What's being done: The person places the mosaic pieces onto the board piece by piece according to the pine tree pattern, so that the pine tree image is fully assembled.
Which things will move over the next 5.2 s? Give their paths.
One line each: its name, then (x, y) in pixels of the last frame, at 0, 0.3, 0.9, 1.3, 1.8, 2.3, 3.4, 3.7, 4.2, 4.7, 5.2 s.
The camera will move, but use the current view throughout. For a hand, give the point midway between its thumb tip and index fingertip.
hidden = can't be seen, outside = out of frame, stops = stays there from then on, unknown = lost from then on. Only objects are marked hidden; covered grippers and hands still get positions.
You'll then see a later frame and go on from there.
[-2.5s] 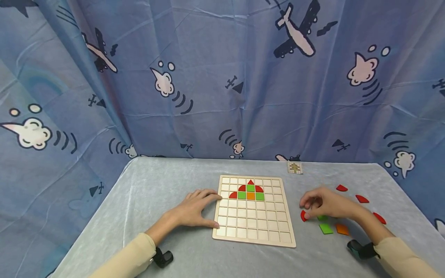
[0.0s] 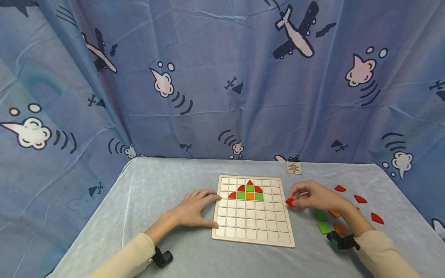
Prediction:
red quarter-circle tile: (290, 202) (286, 198) (278, 196) (274, 195) (270, 196) stops
right hand: (298, 202) (292, 197) (281, 194) (277, 194) (274, 194) (273, 195) (284, 195) (295, 195) (311, 196) (323, 199) (328, 211)

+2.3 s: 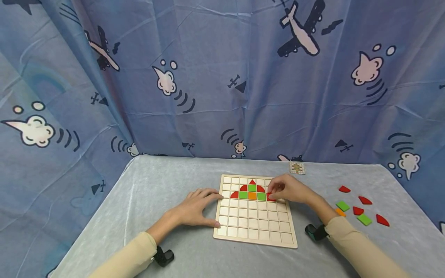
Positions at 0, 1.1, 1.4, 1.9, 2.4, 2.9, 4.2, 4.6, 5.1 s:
green square tile: (324, 217) (324, 217) (324, 217) (324, 217) (324, 217) (324, 217) (318, 210) (306, 207) (290, 202)
right hand: (276, 196) (287, 195) (299, 196) (315, 196) (327, 200) (332, 212) (325, 208) (312, 204) (296, 199)

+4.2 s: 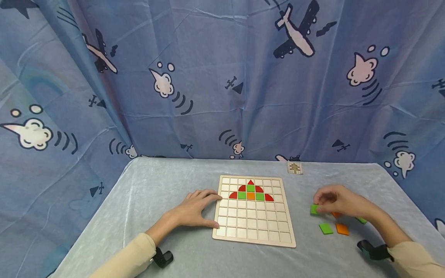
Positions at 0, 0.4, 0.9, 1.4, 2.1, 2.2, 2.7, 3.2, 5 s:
green square tile: (316, 209) (303, 206) (287, 202) (274, 201) (254, 203) stops
right hand: (322, 208) (310, 204) (294, 199) (281, 198) (261, 201) (260, 201) (259, 202) (259, 203) (359, 204)

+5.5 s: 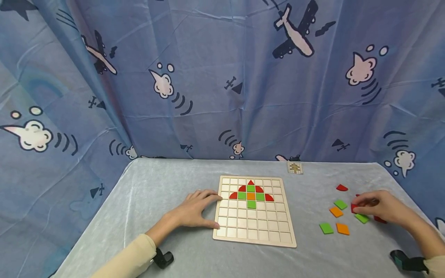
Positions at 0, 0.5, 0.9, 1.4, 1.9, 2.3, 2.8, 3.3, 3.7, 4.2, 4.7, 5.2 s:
red quarter-circle tile: (354, 208) (353, 207) (345, 204) (330, 202) (319, 204) (307, 204) (294, 201) (281, 199) (268, 200) (252, 202) (245, 203) (242, 203)
right hand: (359, 207) (359, 206) (350, 202) (335, 200) (325, 201) (315, 203) (301, 200) (286, 198) (274, 197) (260, 199) (252, 199) (251, 200)

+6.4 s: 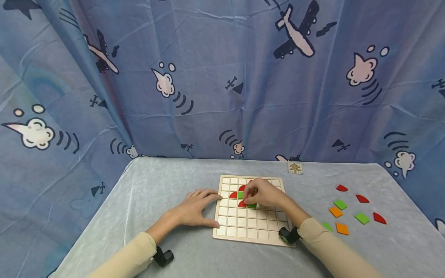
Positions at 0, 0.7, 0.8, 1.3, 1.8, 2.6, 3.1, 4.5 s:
right hand: (252, 201) (284, 199) (290, 199) (318, 202) (341, 203) (377, 208) (379, 212) (382, 216)

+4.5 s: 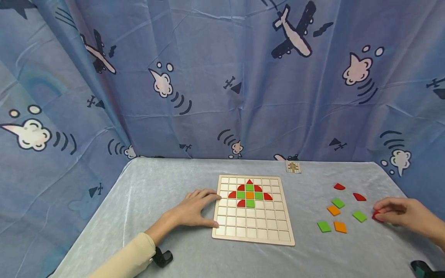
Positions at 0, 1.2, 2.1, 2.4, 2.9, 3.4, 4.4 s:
red quarter-circle tile: (377, 215) (319, 203) (281, 201) (273, 201) (263, 202) (259, 203) (259, 204)
right hand: (379, 213) (323, 201) (287, 200) (278, 200) (268, 200) (265, 202) (269, 203)

